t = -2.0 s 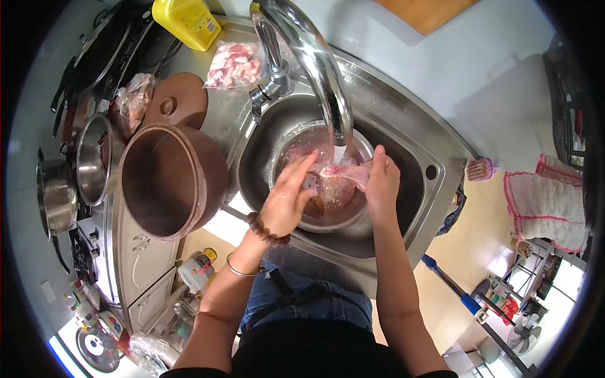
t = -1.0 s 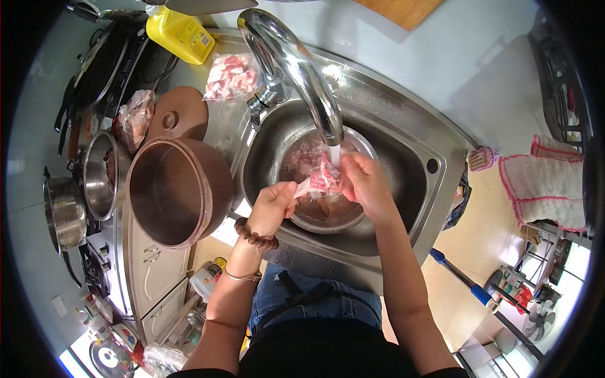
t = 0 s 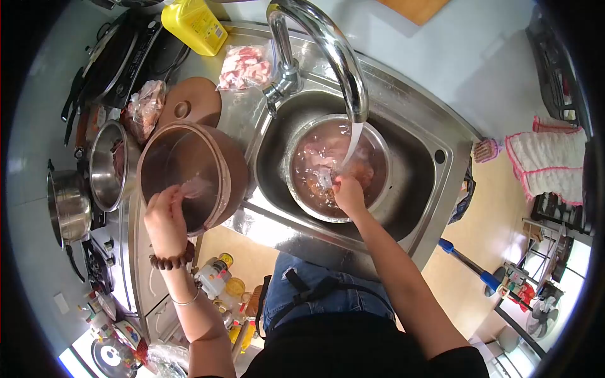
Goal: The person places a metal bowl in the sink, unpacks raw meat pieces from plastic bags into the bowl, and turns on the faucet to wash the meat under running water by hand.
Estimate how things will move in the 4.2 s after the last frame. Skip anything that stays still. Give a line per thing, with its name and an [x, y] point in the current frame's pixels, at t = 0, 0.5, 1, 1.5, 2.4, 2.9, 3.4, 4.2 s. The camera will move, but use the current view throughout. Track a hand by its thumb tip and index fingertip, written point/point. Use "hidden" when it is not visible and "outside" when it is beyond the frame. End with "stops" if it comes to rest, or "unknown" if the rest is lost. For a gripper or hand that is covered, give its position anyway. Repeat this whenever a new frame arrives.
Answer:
raw meat chunk with white skin: hidden hidden hidden [330, 179] [350, 158] [342, 160] [338, 165] hidden
left hand: [176, 196]/[174, 188] [207, 285]/[225, 286] [327, 226]/[326, 222] [317, 185]/[312, 166] [339, 154]/[349, 149] [330, 159]/[343, 153] [332, 169]/[329, 154] [331, 202]/[331, 193]
right hand: [335, 185]/[337, 179] [323, 177]/[327, 160] [316, 170]/[315, 159] [328, 181]/[322, 172] [358, 172]/[363, 146] [377, 149]/[366, 141] [354, 166]/[355, 158] [355, 170]/[350, 165]

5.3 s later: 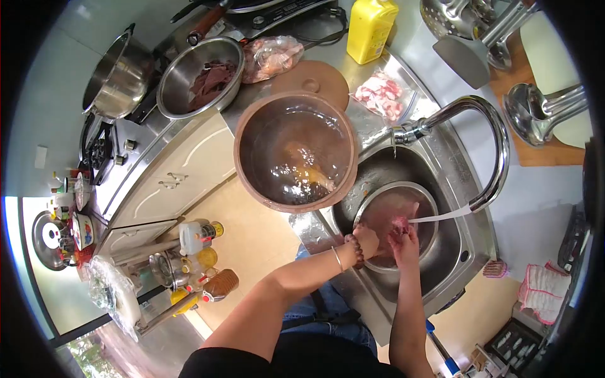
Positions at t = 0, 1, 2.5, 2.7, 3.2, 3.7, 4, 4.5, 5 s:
small dark pink meat piece: [400, 227] [421, 224] [424, 229] [418, 228] [379, 198] [324, 159] hidden hidden hidden
small reddish meat piece: hidden hidden hidden hidden hidden hidden [385, 211] [412, 226] [404, 229]
wide steel washing bowl: [396, 227] [387, 210] stops
left hand: [365, 246]/[367, 243] [421, 216]/[423, 206] [421, 206]/[427, 208] [422, 208]/[429, 210] [387, 227]/[390, 218] [321, 165]/[323, 147] [390, 245]/[398, 230] [413, 213]/[415, 216] [410, 214]/[417, 225]
right hand: [401, 233]/[401, 222] [419, 230]/[425, 214] [422, 236]/[435, 225] [422, 235]/[428, 228] [403, 226]/[402, 224] [382, 200]/[381, 197] [390, 210]/[393, 203] [407, 237]/[417, 220] [427, 220]/[413, 208]

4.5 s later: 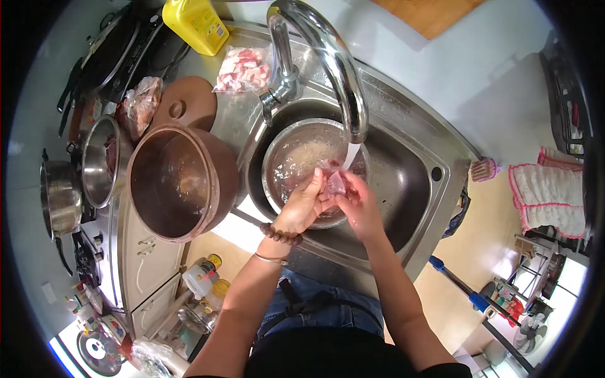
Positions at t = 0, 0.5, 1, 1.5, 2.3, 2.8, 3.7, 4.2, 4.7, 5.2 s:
small reddish meat piece: [334, 182] [311, 197] [276, 181] hidden hidden hidden hidden hidden hidden hidden
large meat piece with loose skin: hidden [329, 175] [332, 186] [327, 179] [321, 178] [321, 184] [321, 188] [326, 181] [319, 184] [314, 187]
left hand: [320, 171]/[335, 168] [310, 176]/[327, 184] [276, 156]/[282, 148] [323, 166]/[332, 168] [305, 159]/[327, 156] [309, 164]/[330, 160] [317, 171]/[330, 183] [318, 176]/[328, 174] [328, 191]/[329, 186] [303, 185]/[318, 182]
right hand: [335, 197]/[337, 172] [349, 167]/[330, 161] [334, 188]/[325, 178] [331, 199]/[326, 173] [334, 201]/[333, 183] [355, 178]/[352, 167] [324, 182]/[327, 166] [341, 158]/[330, 165] [323, 182]/[323, 175] [362, 152]/[364, 162]

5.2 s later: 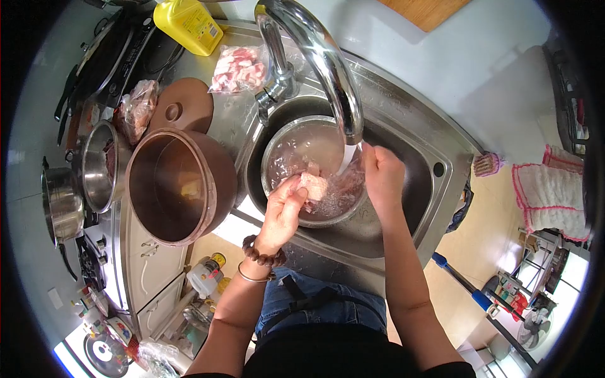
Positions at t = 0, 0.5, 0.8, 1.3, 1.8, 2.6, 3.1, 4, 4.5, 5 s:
large meat piece with loose skin: [312, 187] [323, 192] [319, 188] [326, 185] [316, 183] [300, 170] [306, 169] [323, 169] [247, 174] [177, 180]
left hand: [300, 186]/[316, 182] [321, 191]/[325, 190] [309, 187]/[326, 181] [320, 180]/[332, 181] [302, 170]/[322, 166] [297, 162]/[305, 145] [314, 166]/[315, 152] [296, 154]/[328, 146] [289, 202]/[300, 189] [186, 190]/[159, 158]
right hand: [361, 149]/[363, 160] [329, 177]/[331, 173] [348, 165]/[348, 171] [330, 170]/[325, 163] [337, 137]/[334, 147] [336, 189]/[335, 183] [338, 172]/[330, 172] [319, 220]/[315, 209] [344, 199]/[342, 195] [297, 190]/[295, 168]

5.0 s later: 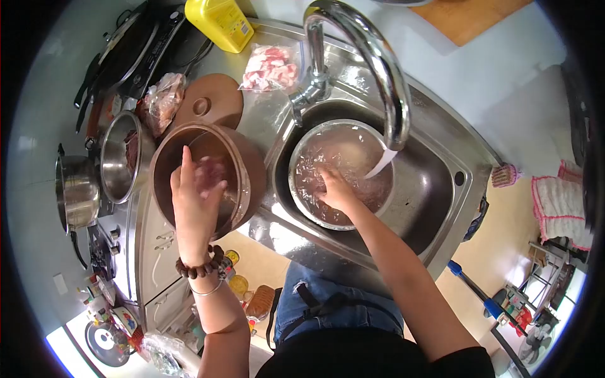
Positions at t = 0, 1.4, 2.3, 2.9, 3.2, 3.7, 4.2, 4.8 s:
giblets with orange yolks: hidden [349, 186] [349, 192] [356, 183] [358, 177] [361, 189] [353, 175] [356, 184]
left hand: [217, 185]/[191, 151] [334, 168]/[351, 161] [346, 184]/[349, 170] [348, 179]/[349, 165] [354, 183]/[354, 160] [365, 196]/[372, 173] [359, 188]/[359, 163] [353, 188]/[365, 165]
right hand: [322, 191]/[321, 170] [353, 208]/[357, 168] [373, 180]/[370, 163] [360, 197]/[368, 167] [370, 181]/[373, 166] [369, 176]/[370, 163] [369, 175]/[366, 160] [363, 176]/[357, 176]

